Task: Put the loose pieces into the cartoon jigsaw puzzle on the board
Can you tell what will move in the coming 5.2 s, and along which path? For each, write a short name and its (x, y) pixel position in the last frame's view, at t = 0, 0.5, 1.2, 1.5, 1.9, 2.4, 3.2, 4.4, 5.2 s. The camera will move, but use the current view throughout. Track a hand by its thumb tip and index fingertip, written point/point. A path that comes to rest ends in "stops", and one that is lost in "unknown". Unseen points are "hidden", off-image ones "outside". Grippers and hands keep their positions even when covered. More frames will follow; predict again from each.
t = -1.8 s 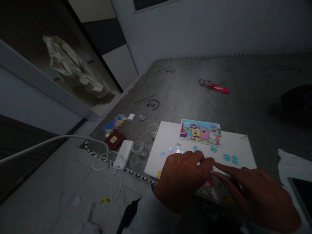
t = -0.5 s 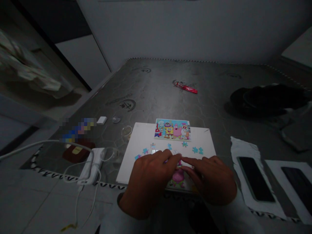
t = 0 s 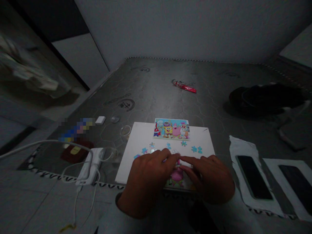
pink jigsaw piece: (178, 162) (179, 164) (181, 171) (181, 179) (189, 163) (194, 163) (187, 167) (186, 159) (186, 161)
left hand: (168, 166)/(177, 156) (168, 168)/(177, 159) (163, 178)/(178, 165) (164, 194)/(177, 175) (131, 185)/(135, 174) (120, 222)/(125, 213) outside (124, 232)/outside (125, 232)/outside
right hand: (184, 166)/(180, 159) (183, 167)/(181, 162) (177, 172)/(175, 172) (172, 184)/(174, 183) (191, 165)/(192, 165) (197, 165)/(197, 164) (190, 169)/(191, 170) (188, 160)/(191, 163) (189, 163)/(191, 165)

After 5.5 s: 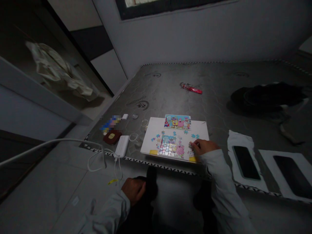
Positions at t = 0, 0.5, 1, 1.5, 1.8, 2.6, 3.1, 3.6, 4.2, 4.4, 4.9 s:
pink jigsaw piece: (192, 144) (198, 143) (194, 146) (181, 144) stops
right hand: (192, 143)/(194, 147) (200, 143)/(203, 147) (196, 153)/(194, 145) (178, 158)/(181, 144) (179, 155)/(180, 144) (178, 154)/(181, 142) (190, 152)/(191, 142) (195, 154)/(194, 147) (194, 152)/(192, 145) stops

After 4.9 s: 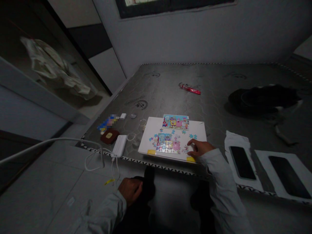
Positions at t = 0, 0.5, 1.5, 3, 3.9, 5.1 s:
white patterned jigsaw piece: (186, 148) (186, 148) (186, 149) (181, 147) (179, 147) hidden
right hand: (189, 153)/(189, 146) (188, 154)/(187, 146) (187, 154)/(186, 147) (179, 154)/(180, 144) (177, 153)/(179, 144) (155, 151)/(157, 150)

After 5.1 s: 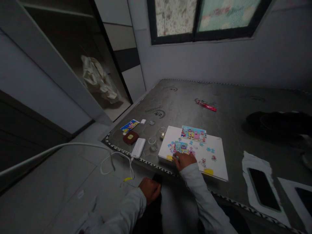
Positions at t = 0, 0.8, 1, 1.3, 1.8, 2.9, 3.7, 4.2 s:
right hand: (174, 157)/(175, 156) (173, 148)/(177, 146) (172, 147)/(176, 145) (171, 146)/(174, 147) (187, 155)/(185, 155) (205, 156)/(201, 151) (204, 154)/(204, 152) (199, 155)/(196, 149)

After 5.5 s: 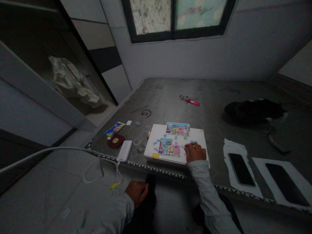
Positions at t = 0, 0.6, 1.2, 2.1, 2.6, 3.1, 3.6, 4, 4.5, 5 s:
right hand: (186, 148)/(186, 147) (190, 147)/(191, 147) (185, 148)/(184, 142) (184, 149)/(186, 145) (181, 149)/(184, 145) (184, 148)/(186, 145) (184, 148)/(185, 144) (184, 148)/(187, 145) (188, 147)/(194, 146) (187, 147)/(193, 147)

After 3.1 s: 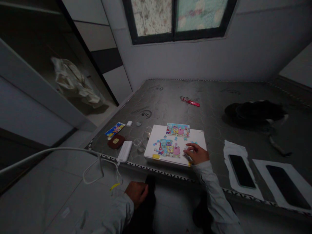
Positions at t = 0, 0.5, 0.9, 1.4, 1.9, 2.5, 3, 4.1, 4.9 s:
right hand: (184, 149)/(186, 146) (184, 149)/(186, 145) (184, 148)/(187, 146) (188, 148)/(194, 147) (187, 148)/(193, 148) stops

